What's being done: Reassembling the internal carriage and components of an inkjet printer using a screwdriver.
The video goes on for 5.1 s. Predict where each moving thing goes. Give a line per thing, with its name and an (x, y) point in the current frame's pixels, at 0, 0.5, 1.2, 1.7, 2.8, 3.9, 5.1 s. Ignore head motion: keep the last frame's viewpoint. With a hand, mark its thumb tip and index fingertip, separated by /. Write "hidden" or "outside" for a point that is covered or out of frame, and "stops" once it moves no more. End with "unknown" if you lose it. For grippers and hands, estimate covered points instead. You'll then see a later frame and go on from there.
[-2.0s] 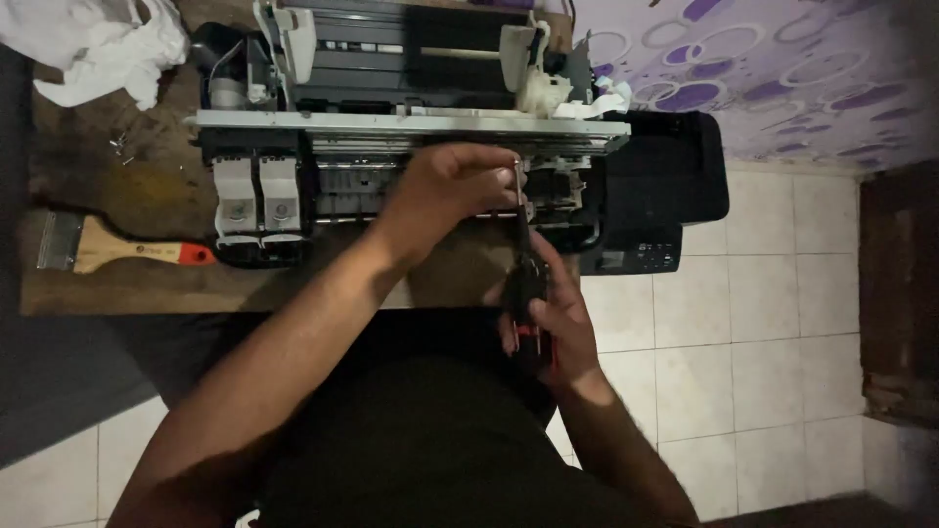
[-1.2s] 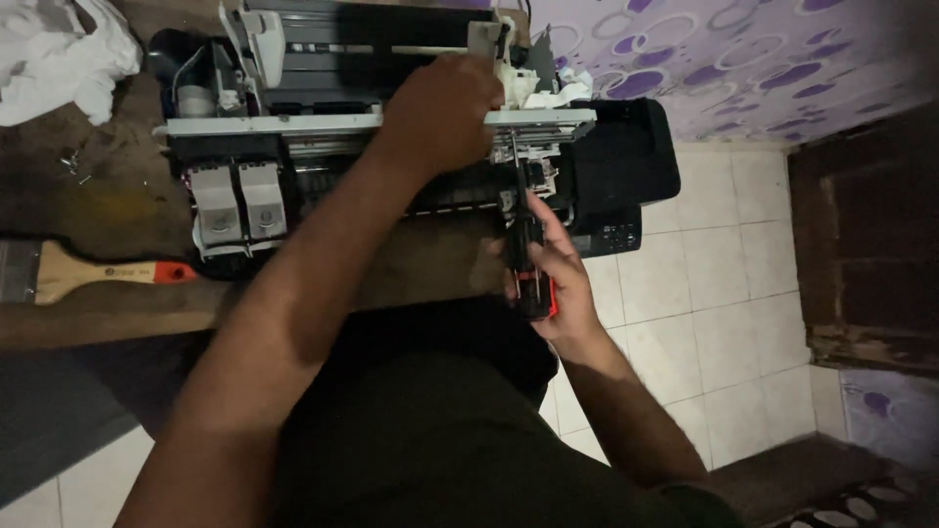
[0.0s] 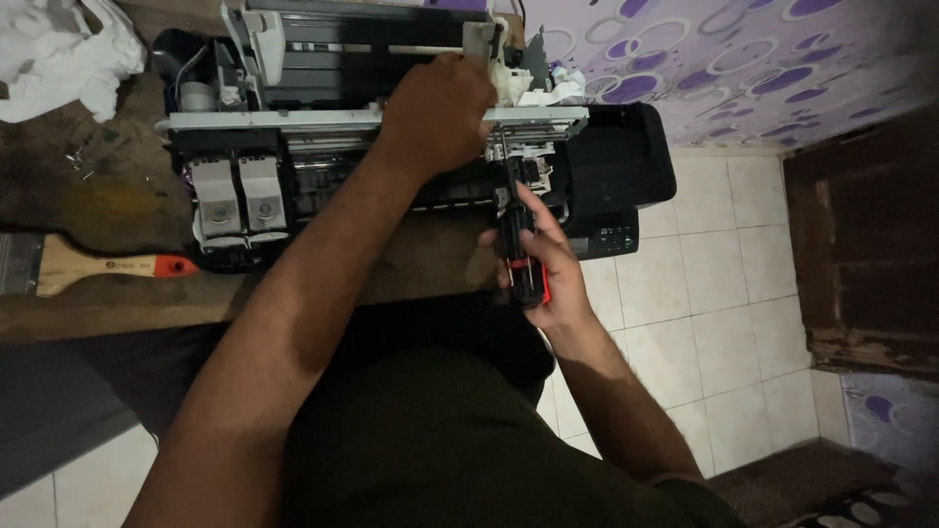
right hand: (523, 234)/(517, 186) (520, 232)/(514, 186) (520, 227)/(514, 190) (518, 227)/(505, 219) (521, 225)/(530, 222) (538, 211)/(535, 224) (551, 203)/(515, 225)

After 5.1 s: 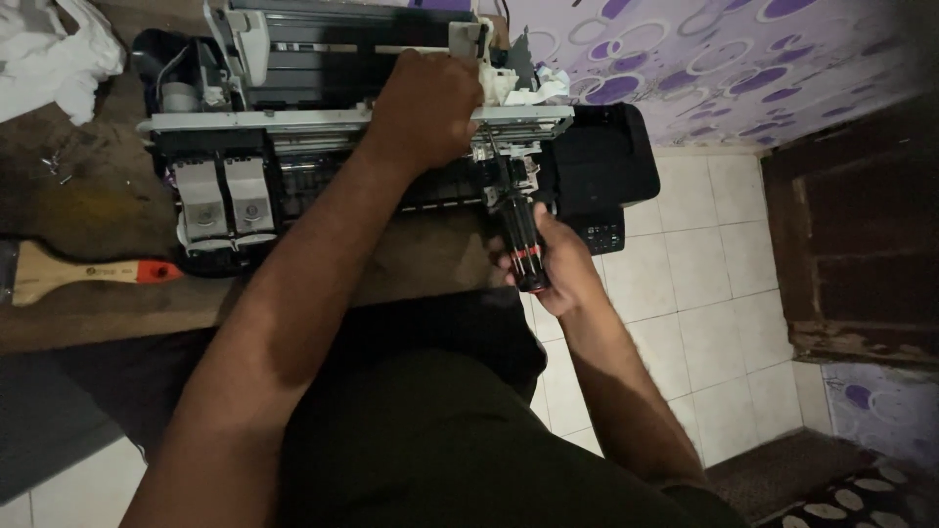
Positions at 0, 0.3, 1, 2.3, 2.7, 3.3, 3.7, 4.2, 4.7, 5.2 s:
right hand: (539, 202)/(504, 225) (503, 227)/(509, 222) (521, 216)/(509, 221) (530, 205)/(495, 228) (520, 214)/(523, 218) (531, 209)/(509, 224) (511, 224)/(516, 221) (507, 224)/(520, 217) (521, 208)/(520, 213) (532, 207)/(509, 220)

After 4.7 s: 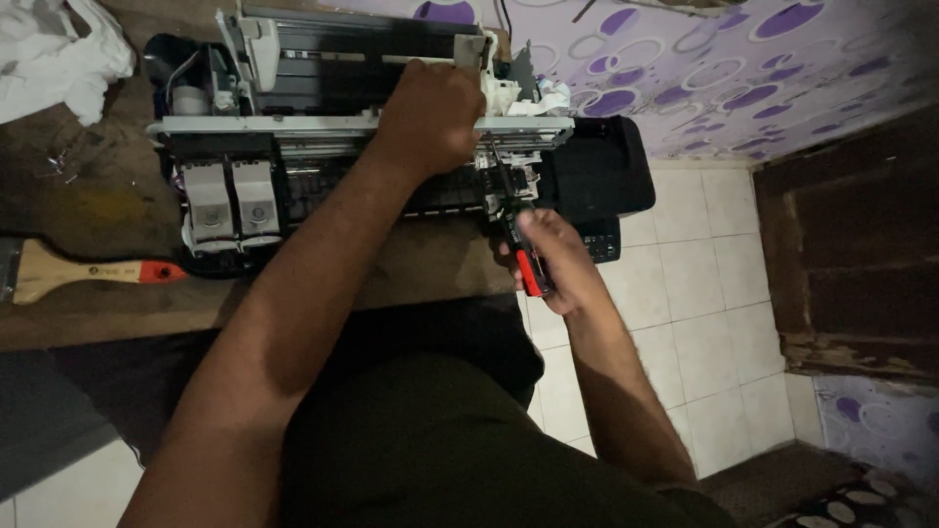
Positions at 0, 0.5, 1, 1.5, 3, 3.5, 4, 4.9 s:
right hand: (522, 216)/(521, 221) (533, 214)/(510, 227) (531, 213)/(511, 238) (534, 209)/(504, 241) (531, 207)/(519, 225) (533, 213)/(490, 227) (527, 216)/(494, 228) (507, 232)/(506, 223)

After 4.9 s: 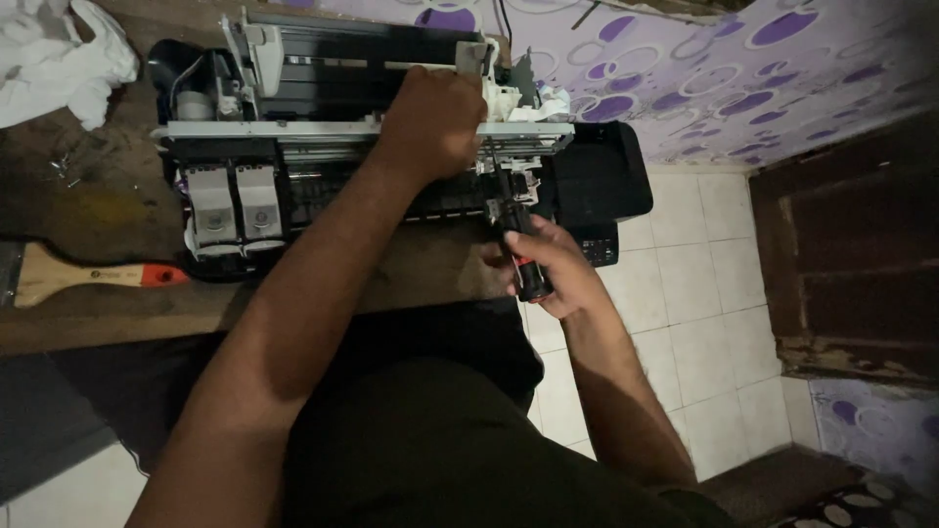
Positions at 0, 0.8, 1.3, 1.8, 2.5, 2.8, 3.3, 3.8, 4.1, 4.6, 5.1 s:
right hand: (508, 237)/(507, 227) (530, 217)/(509, 232) (550, 205)/(503, 225) (532, 219)/(519, 231) (519, 229)/(524, 226) (526, 222)/(526, 230) (517, 233)/(524, 225) (542, 209)/(508, 232) (524, 218)/(526, 227) (535, 213)/(493, 232) (537, 214)/(492, 230)

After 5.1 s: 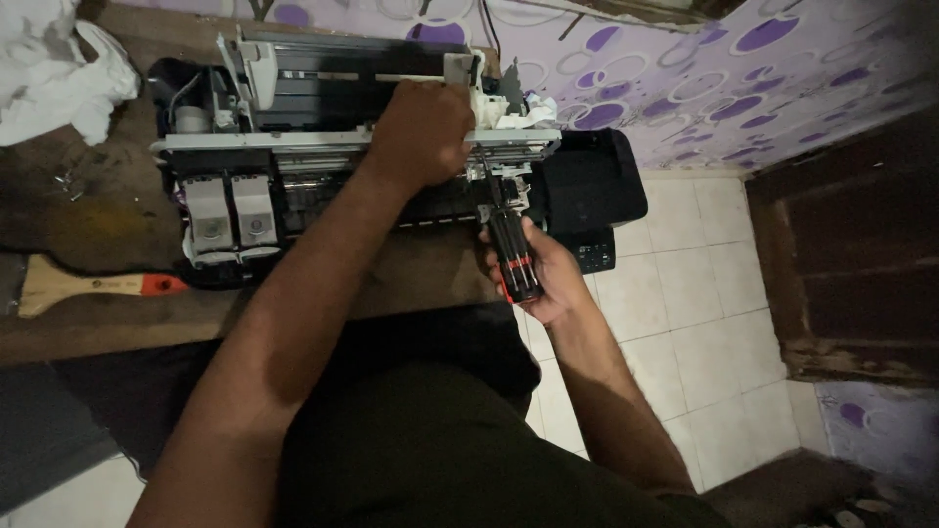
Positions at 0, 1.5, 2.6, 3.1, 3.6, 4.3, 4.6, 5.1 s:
black and red multi-bit screwdriver: (506, 233) (439, 280) (458, 276) (459, 276) (459, 273) (470, 290) (440, 304) (433, 324)
left hand: (471, 144)/(454, 137) (240, 245)/(250, 197) (332, 169)/(341, 159) (348, 162)/(341, 146) (334, 166)/(342, 144) (4, 252)/outside (29, 227)/(15, 173) (26, 203)/(42, 173)
right hand: (525, 219)/(483, 237) (446, 305)/(425, 267) (470, 297)/(446, 269) (470, 297)/(445, 270) (474, 294)/(445, 267) (487, 313)/(459, 282) (451, 299)/(428, 293) (464, 322)/(447, 309)

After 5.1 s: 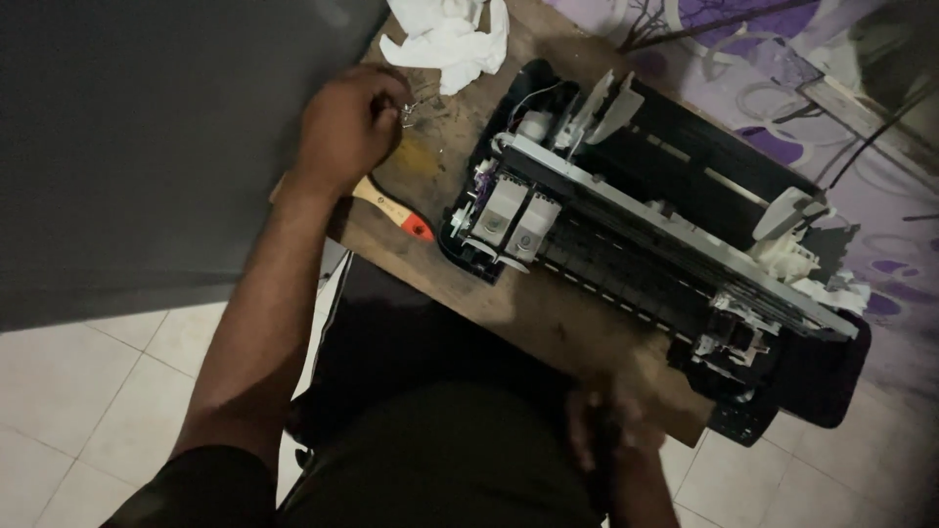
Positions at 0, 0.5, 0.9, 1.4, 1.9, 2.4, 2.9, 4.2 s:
black and red multi-bit screwdriver: (602, 418) (578, 406) (576, 412) (580, 408) (575, 408) (577, 391) (598, 397) (604, 390)
small silver screw: hidden hidden hidden hidden (560, 294) (579, 287) (604, 299) (615, 299)
left hand: (384, 115)/(407, 99) (389, 122)/(390, 116) (398, 105)/(404, 103) (385, 106)/(389, 120) (551, 287)/(551, 291) (573, 278)/(578, 284) (599, 292)/(603, 291) (631, 316)/(642, 291)
right hand: (635, 443)/(623, 415) (598, 426)/(564, 393) (597, 429)/(563, 392) (600, 440)/(569, 388) (564, 445)/(574, 371) (568, 421)/(580, 357) (588, 426)/(591, 363) (594, 417)/(602, 361)

